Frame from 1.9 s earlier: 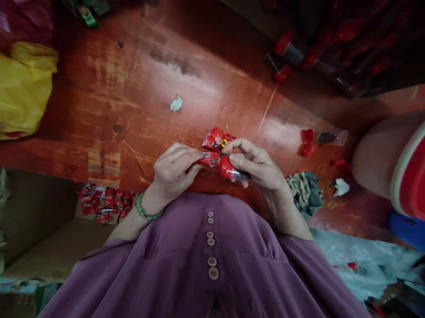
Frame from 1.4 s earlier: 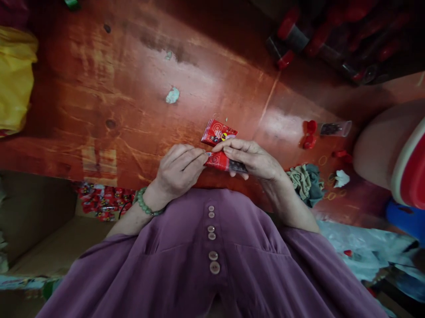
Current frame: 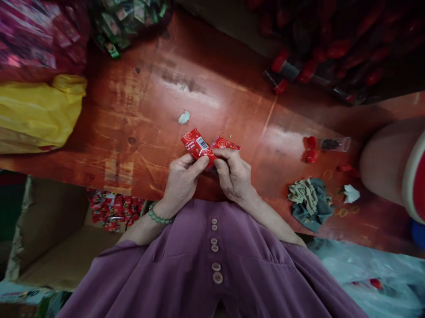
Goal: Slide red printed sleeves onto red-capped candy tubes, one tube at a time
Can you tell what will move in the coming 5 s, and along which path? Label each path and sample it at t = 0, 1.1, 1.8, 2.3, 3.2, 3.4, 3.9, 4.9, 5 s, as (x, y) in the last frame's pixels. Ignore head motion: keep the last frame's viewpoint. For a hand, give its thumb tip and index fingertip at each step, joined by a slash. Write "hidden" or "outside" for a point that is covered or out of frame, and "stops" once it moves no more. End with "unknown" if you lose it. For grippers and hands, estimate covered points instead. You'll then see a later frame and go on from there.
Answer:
red-capped candy tube: (211, 160) (216, 153) (206, 157) (200, 161) hidden hidden hidden hidden hidden
red printed sleeve: (198, 147) (203, 142) (196, 149) (196, 158) hidden hidden hidden hidden hidden
red-capped candy tube: hidden hidden hidden hidden hidden hidden hidden (283, 103) (281, 112)
left hand: (211, 156)/(210, 155) (213, 154)/(215, 158) (213, 153)/(211, 158) (205, 159)/(215, 158) (117, 210)/(109, 199) (186, 182)/(190, 166) (217, 160)/(228, 156) (221, 153)/(224, 159) (225, 154)/(224, 159)
right hand: (215, 162)/(207, 154) (216, 160)/(214, 146) (207, 172)/(214, 155) (201, 180)/(212, 169) (227, 164)/(223, 153) (231, 163)/(221, 157) (242, 151)/(233, 147) (276, 109)/(280, 85) (275, 117)/(277, 95)

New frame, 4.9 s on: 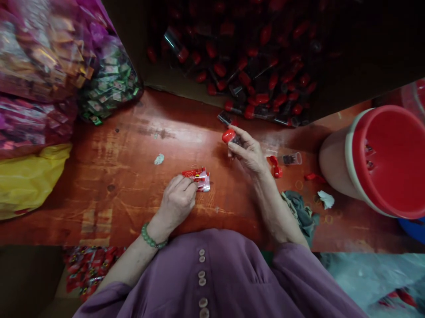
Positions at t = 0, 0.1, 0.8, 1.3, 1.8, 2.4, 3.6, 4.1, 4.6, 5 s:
red-capped candy tube: (233, 139) (233, 145) (227, 166) (223, 183) (216, 197) (218, 205) (216, 208) (214, 209) (212, 213) (211, 206)
red printed sleeve: hidden hidden (198, 183) (201, 189) (201, 198) (204, 211) (200, 213) (200, 214) (199, 215) (190, 204)
left hand: (194, 185)/(198, 190) (198, 186)/(199, 190) (200, 186)/(200, 185) (202, 192)/(201, 189) (203, 196)/(204, 198) (207, 207)/(208, 212) (206, 211)/(207, 212) (206, 213)/(205, 219) (207, 217)/(206, 218) (191, 212)/(196, 205)
right hand: (228, 144)/(228, 126) (229, 150)/(228, 133) (222, 173)/(221, 155) (218, 190)/(216, 172) (212, 202)/(201, 190) (211, 213)/(199, 206) (210, 217)/(199, 202) (206, 215)/(202, 210) (206, 218)/(197, 211) (205, 207)/(199, 198)

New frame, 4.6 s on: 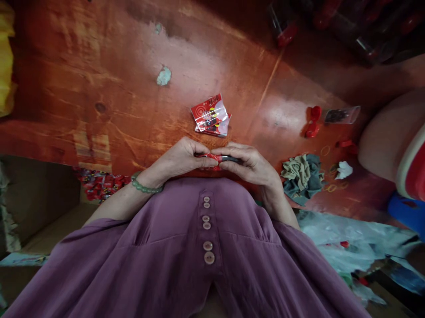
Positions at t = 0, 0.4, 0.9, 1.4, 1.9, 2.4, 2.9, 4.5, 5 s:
red-capped candy tube: (227, 160) (227, 151) (218, 143) (209, 138) (210, 129) (205, 128) (207, 131) (181, 164) hidden
red printed sleeve: (211, 160) (204, 143) (197, 125) (193, 115) (192, 106) (183, 105) (189, 109) (176, 162) hidden
left hand: (221, 162)/(218, 164) (206, 151)/(210, 147) (209, 142)/(205, 140) (205, 132)/(203, 129) (209, 127)/(204, 121) (205, 120)/(201, 121) (210, 124)/(204, 124) (190, 171)/(190, 161) (124, 193)/(114, 166)
right hand: (220, 164)/(209, 155) (220, 151)/(214, 141) (210, 145)/(208, 130) (210, 150)/(204, 121) (210, 142)/(206, 113) (204, 140)/(202, 109) (204, 145)/(202, 113) (191, 180)/(199, 165) (225, 117)/(221, 108)

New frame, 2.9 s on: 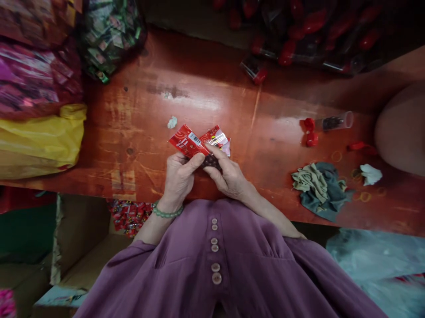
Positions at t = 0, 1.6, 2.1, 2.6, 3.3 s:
red-capped candy tube: (206, 157) (190, 187) hidden hidden hidden
red printed sleeve: (189, 144) (185, 186) hidden hidden hidden
stack of red printed sleeves: (217, 140) (217, 140) (213, 143) (216, 145) (218, 151)
left hand: (206, 152)/(203, 152) (197, 192)/(197, 184) (145, 217)/(138, 194) (213, 181)/(210, 181) (213, 140)/(217, 143)
right hand: (206, 168)/(201, 144) (199, 200)/(205, 186) (221, 143)/(217, 136) (219, 132)/(215, 124) (224, 143)/(221, 144)

